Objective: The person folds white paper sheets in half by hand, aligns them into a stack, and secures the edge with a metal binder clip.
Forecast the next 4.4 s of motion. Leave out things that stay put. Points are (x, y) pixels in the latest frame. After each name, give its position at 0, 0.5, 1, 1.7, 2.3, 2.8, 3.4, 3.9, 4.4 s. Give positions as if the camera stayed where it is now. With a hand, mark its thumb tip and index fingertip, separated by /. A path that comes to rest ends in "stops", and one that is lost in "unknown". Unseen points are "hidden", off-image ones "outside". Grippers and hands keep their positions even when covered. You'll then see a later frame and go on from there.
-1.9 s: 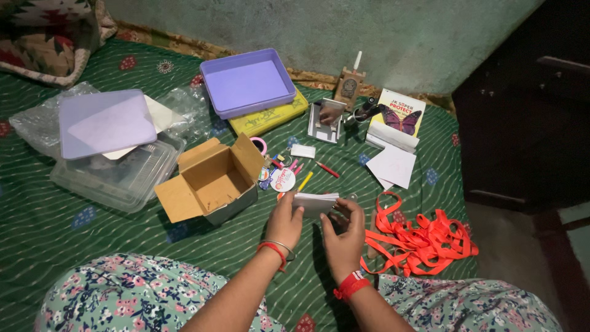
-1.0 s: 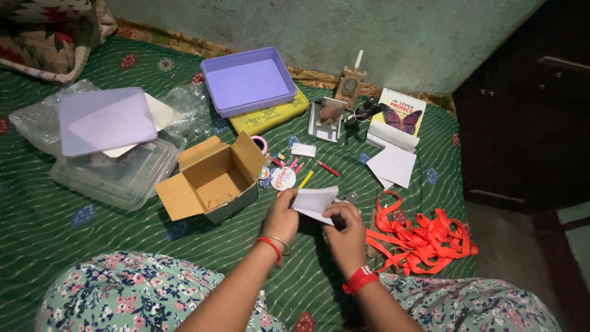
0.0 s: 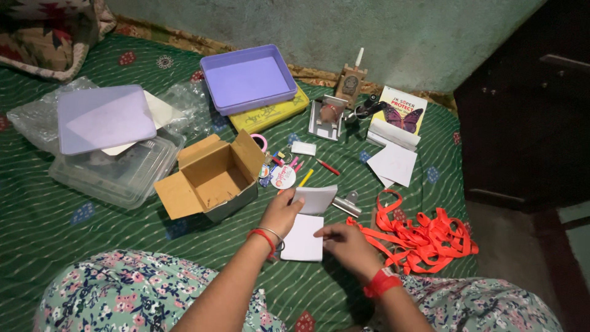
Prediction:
stack of white paper sheets: (315, 199) (315, 199) (302, 191) (328, 202) (324, 207) (322, 204) (322, 203) (323, 209) (323, 210)
single white paper sheet: (303, 238) (302, 238) (348, 201) hidden hidden hidden hidden hidden hidden
left hand: (303, 200)/(303, 195) (301, 199)/(300, 198) (295, 192)/(292, 192) (326, 219)/(323, 206) (304, 208)/(301, 179) (307, 210)/(307, 190) (310, 210)/(308, 194) (303, 220)/(303, 203) (294, 222)/(300, 207)
right hand: (327, 245)/(319, 237) (315, 240)/(318, 224) (359, 210)/(363, 205) (324, 225)/(333, 213) (337, 218)/(338, 203) (329, 212)/(335, 191) (327, 212)/(328, 198) (325, 216)/(328, 201) (325, 216)/(335, 193)

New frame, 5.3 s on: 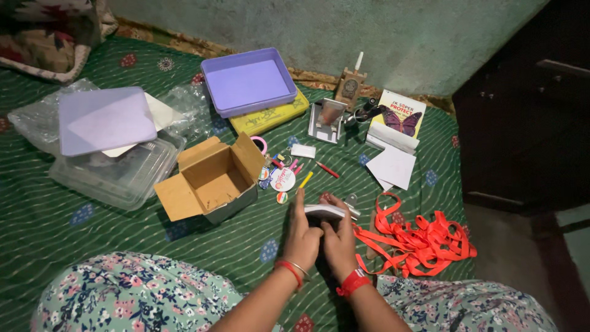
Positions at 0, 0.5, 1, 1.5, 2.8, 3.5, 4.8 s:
left hand: (317, 231)/(298, 189) (308, 214)/(301, 193) (309, 211)/(307, 200) (309, 211)/(307, 198) (310, 210)/(303, 199) (313, 213)/(306, 211) (303, 216)/(298, 207)
right hand: (324, 222)/(330, 197) (329, 221)/(337, 197) (346, 206)/(343, 198) (344, 206)/(343, 194) (341, 209)/(334, 203) (342, 204)/(342, 195) (333, 217)/(341, 205)

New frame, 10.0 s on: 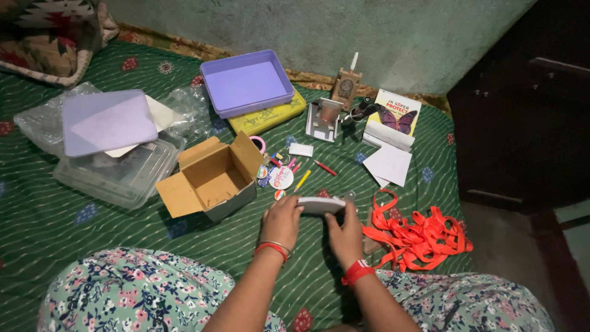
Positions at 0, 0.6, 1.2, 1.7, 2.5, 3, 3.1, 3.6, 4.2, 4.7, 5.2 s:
stack of white paper sheets: (321, 205) (316, 226) (316, 216) (306, 219) (313, 222) (312, 226) (311, 224) (306, 219) (305, 218) (308, 217) (305, 214)
left hand: (301, 208)/(299, 200) (307, 212)/(311, 220) (311, 211)/(308, 203) (312, 218)/(310, 214) (308, 222)/(308, 218) (312, 210)/(309, 210) (309, 210)/(305, 211) (300, 198)/(306, 204) (300, 197)/(308, 201) (303, 195)/(323, 198) (305, 195)/(305, 201)
right hand: (328, 215)/(339, 204) (329, 214)/(323, 206) (349, 199)/(331, 195) (296, 255)/(318, 189) (308, 244)/(312, 201) (309, 227)/(312, 211) (313, 220)/(310, 214) (311, 219)/(308, 219) (318, 216)/(309, 217) (324, 213)/(313, 215) (305, 222)/(310, 209)

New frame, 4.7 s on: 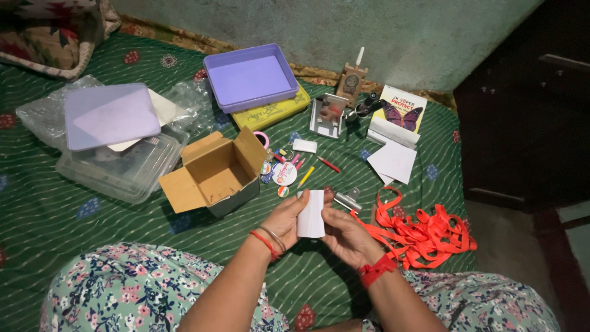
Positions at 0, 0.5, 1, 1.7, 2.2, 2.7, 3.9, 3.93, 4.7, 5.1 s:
stack of white paper sheets: (311, 214) (307, 210) (306, 211) (308, 209) (308, 211) (311, 208) (316, 205) (315, 204) (322, 204) (321, 203)
left hand: (305, 192)/(326, 194) (307, 191)/(307, 197) (311, 197)/(320, 202) (311, 204)/(304, 211) (309, 204)/(302, 213) (308, 205)/(310, 211) (302, 204)/(299, 197) (303, 202)/(300, 194) (301, 208)/(303, 200) (304, 208)/(301, 188)
right hand: (327, 210)/(315, 211) (307, 219)/(312, 206) (314, 214)/(316, 200) (314, 213)/(315, 195) (310, 221)/(312, 197) (315, 217)/(314, 197) (324, 210)/(327, 192) (326, 209)/(328, 192) (325, 213)/(338, 192) (324, 211)/(330, 199)

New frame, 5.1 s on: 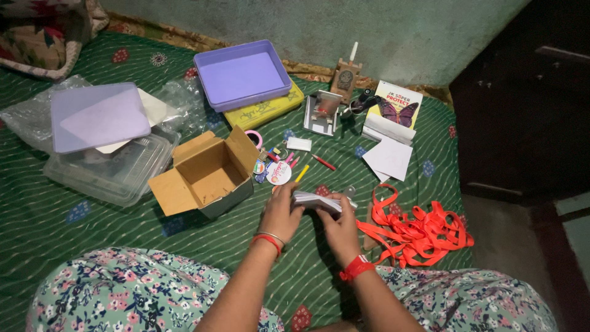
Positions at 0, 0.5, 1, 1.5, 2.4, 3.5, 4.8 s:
stack of white paper sheets: (316, 202) (317, 202) (309, 199) (309, 201) (308, 210) (308, 218) (308, 212)
left hand: (299, 207)/(295, 187) (303, 205)/(301, 194) (302, 205)/(301, 195) (301, 204)/(301, 194) (307, 213)/(306, 206) (301, 229)/(297, 215) (299, 214)/(291, 200)
right hand: (320, 209)/(326, 198) (321, 209)/(329, 194) (319, 219)/(324, 181) (321, 209)/(320, 187) (324, 213)/(322, 204) (319, 227)/(319, 220) (318, 215)/(323, 206)

